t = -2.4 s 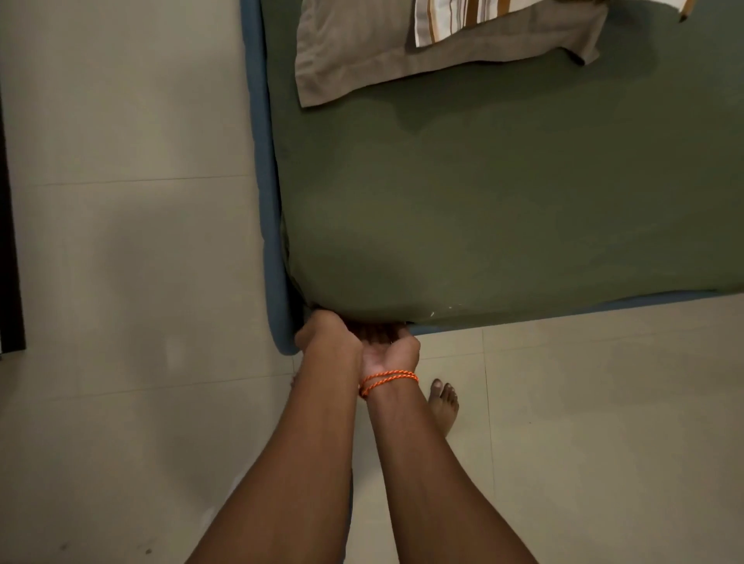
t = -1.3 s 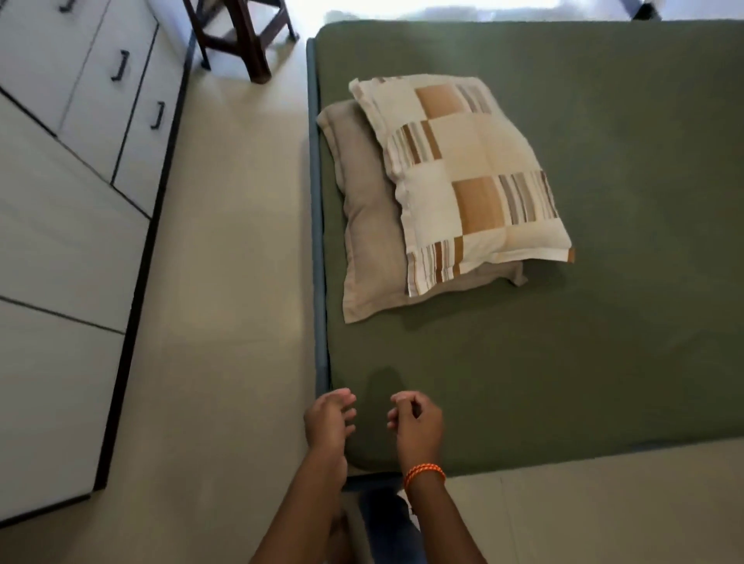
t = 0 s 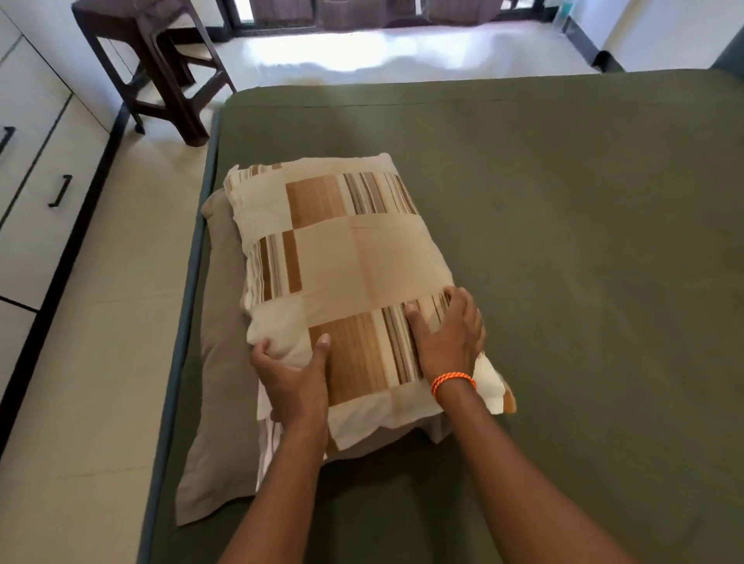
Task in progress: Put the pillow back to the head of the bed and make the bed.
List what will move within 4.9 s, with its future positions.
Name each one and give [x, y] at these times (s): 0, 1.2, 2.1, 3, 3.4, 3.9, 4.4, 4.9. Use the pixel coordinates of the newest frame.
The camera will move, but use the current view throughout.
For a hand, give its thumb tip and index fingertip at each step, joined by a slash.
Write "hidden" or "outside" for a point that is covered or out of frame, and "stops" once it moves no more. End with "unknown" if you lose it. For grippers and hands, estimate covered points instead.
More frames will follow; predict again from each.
cream and brown patchwork pillow: [355, 285] outside outside outside outside outside stops

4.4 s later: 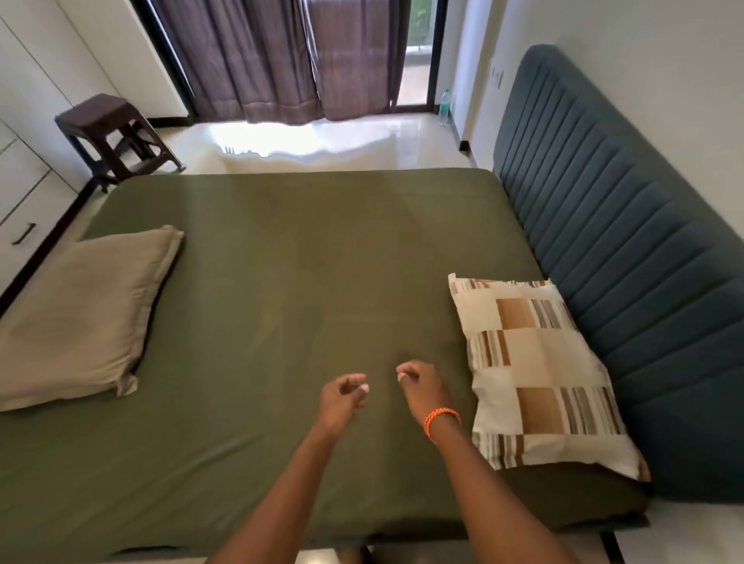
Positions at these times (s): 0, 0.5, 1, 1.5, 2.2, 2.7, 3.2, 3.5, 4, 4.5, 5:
plain taupe pillow: [87, 314] [87, 314] [87, 314] [87, 314] [87, 314] [87, 314] [106, 317] [98, 328] [116, 410] [192, 503] [321, 443]
left hand: [364, 395]/[364, 386] [135, 488]/[145, 475] outside outside outside [7, 329]/[11, 326] [33, 307]/[24, 324] [27, 312]/[25, 315] [4, 387]/[4, 381] [48, 495]/[53, 485] [229, 419]/[231, 410]
right hand: [403, 379]/[396, 375] [190, 449]/[177, 450] outside outside outside [66, 339]/[80, 333] [81, 308]/[130, 298] [84, 317]/[94, 319] [117, 371]/[121, 384] [217, 518]/[205, 522] [326, 462]/[348, 470]

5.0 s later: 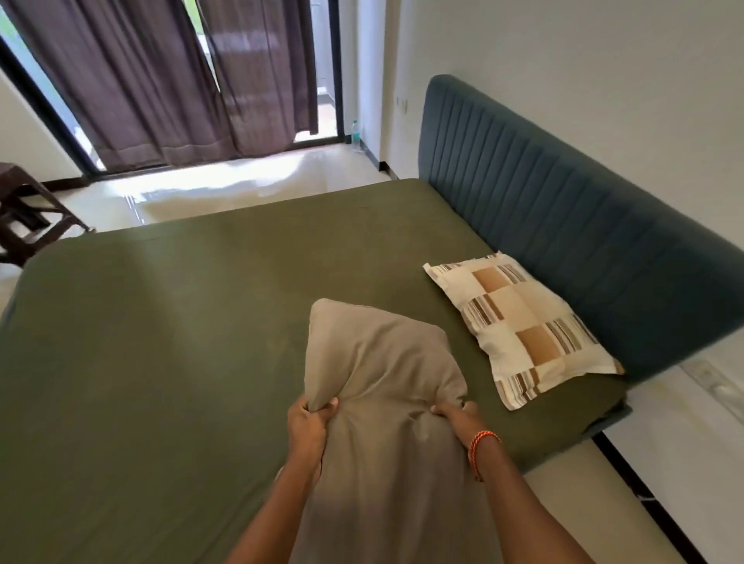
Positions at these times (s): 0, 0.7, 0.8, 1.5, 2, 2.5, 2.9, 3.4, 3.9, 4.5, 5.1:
plain taupe pillow: [389, 424] [452, 355] [457, 364] [457, 250] [448, 233] stops
left hand: [337, 403]/[336, 395] [436, 334]/[427, 325] [440, 329]/[436, 320] [472, 214]/[468, 208] [460, 210]/[446, 204] [459, 235]/[457, 228] [432, 273]/[431, 264] [410, 293]/[411, 284] [456, 283]/[457, 275] [505, 303]/[482, 309] [523, 322]/[495, 315]
right hand: [432, 411]/[451, 413] [502, 330]/[510, 312] [511, 324]/[514, 313] [518, 210]/[521, 202] [490, 215]/[490, 208] [479, 236]/[475, 233] [450, 264]/[445, 260] [440, 292]/[433, 291] [478, 282]/[472, 281] [544, 306]/[549, 296] [556, 312]/[569, 309]

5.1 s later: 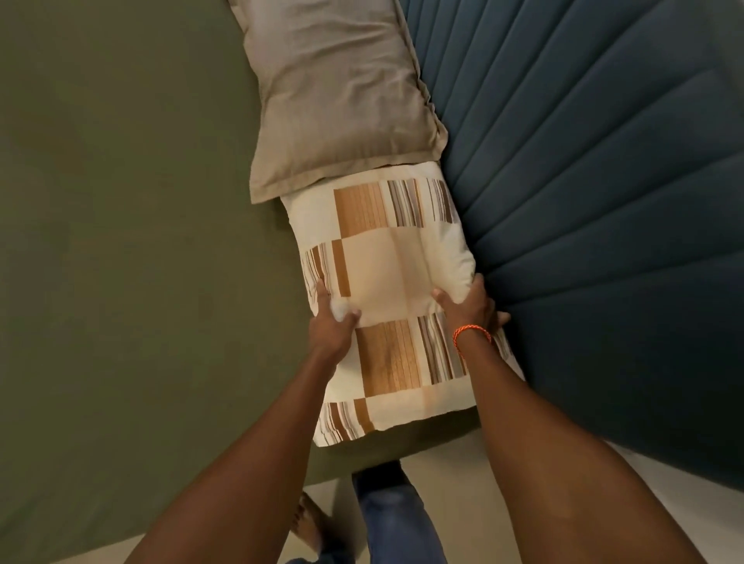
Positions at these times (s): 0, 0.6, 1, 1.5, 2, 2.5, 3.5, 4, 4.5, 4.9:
cream and brown patchwork pillow: [389, 297] [405, 290] stops
olive green bed sheet: [134, 244] [134, 244] [134, 244] [134, 244] [134, 244] [134, 244] [134, 244] [134, 244] outside outside
left hand: [357, 305]/[319, 280] [268, 414]/[266, 393] [138, 414]/[147, 400] outside outside outside outside outside outside outside
right hand: [434, 290]/[466, 283] [329, 389]/[326, 370] [206, 406]/[192, 401] outside outside outside outside outside outside outside

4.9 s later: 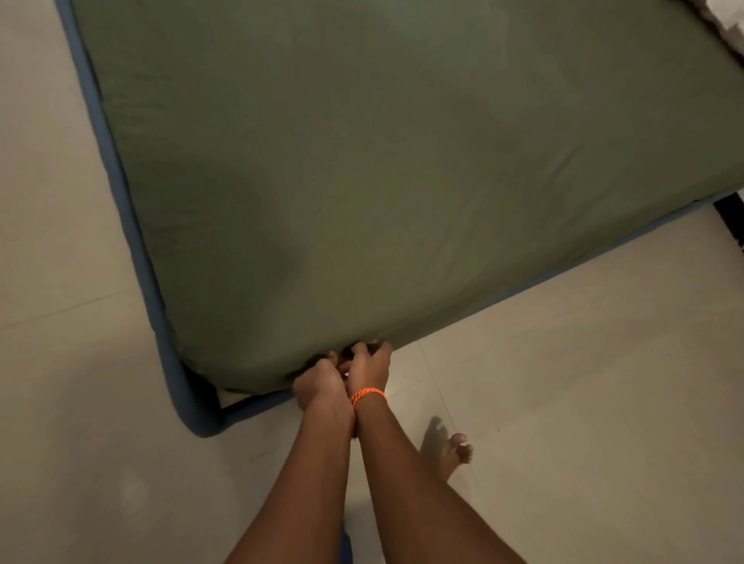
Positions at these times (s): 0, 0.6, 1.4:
olive green bed sheet: [389, 151] [389, 136] [375, 125]
left hand: [335, 362]/[340, 363] [274, 393]/[285, 406] [249, 389]/[251, 396]
right hand: [356, 348]/[362, 342] [321, 378]/[322, 393] [275, 387]/[274, 393]

